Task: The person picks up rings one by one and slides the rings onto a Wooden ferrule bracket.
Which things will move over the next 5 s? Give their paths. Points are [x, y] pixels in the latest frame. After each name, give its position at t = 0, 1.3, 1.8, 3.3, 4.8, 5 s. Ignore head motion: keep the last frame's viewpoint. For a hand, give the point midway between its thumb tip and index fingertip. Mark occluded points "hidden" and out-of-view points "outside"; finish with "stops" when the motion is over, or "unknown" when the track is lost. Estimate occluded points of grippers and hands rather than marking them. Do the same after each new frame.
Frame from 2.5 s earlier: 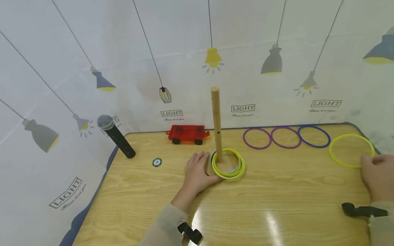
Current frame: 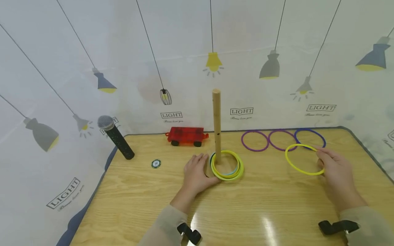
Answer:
yellow plastic ring: [305, 159] [269, 120] [257, 111] [232, 102] [230, 126] [230, 131]
right hand: [310, 147] [273, 106] [261, 95] [239, 87] [236, 114] [236, 118]

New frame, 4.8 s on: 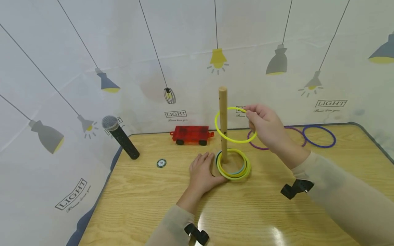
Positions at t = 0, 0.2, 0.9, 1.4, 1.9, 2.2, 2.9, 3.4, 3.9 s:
yellow plastic ring: [236, 125] [236, 130] [233, 146] [233, 155] [233, 159] [232, 162] stops
right hand: [242, 112] [242, 117] [239, 133] [240, 142] [240, 146] [240, 149] [242, 153] [268, 149] [317, 141]

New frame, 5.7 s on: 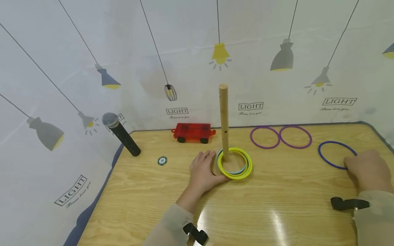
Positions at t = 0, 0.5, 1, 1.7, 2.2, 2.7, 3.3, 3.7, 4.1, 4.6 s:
blue plastic ring: hidden hidden [339, 154] [342, 153] [339, 153] [327, 147] [311, 139] [291, 128] [282, 114] [275, 92]

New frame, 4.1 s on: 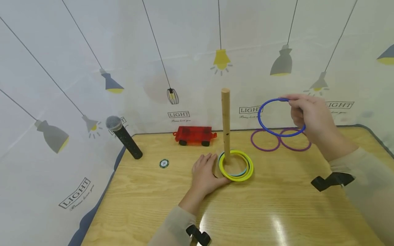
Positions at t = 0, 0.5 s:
blue plastic ring: [282, 117] [276, 95]
right hand: [281, 100] [274, 79]

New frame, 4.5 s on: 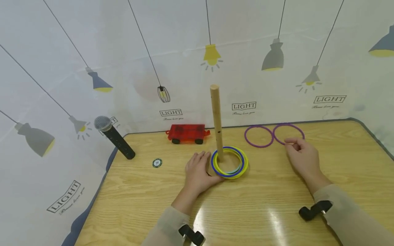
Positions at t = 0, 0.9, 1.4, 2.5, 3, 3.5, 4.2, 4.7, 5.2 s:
purple plastic ring: [289, 135] [288, 135] [301, 146] [302, 149] [307, 148] [304, 146] [292, 145] [281, 137] [273, 127]
right hand: [281, 141] [297, 141] [306, 150] [313, 143] [316, 139] [310, 137] [298, 134] [288, 125] [278, 115]

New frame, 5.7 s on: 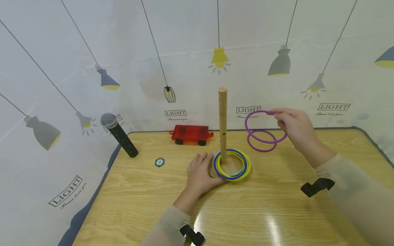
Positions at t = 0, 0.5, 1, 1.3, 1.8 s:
purple plastic ring: [266, 126] [261, 114] [257, 99] [253, 95] [245, 96]
right hand: [268, 112] [262, 100] [259, 85] [254, 80] [247, 81]

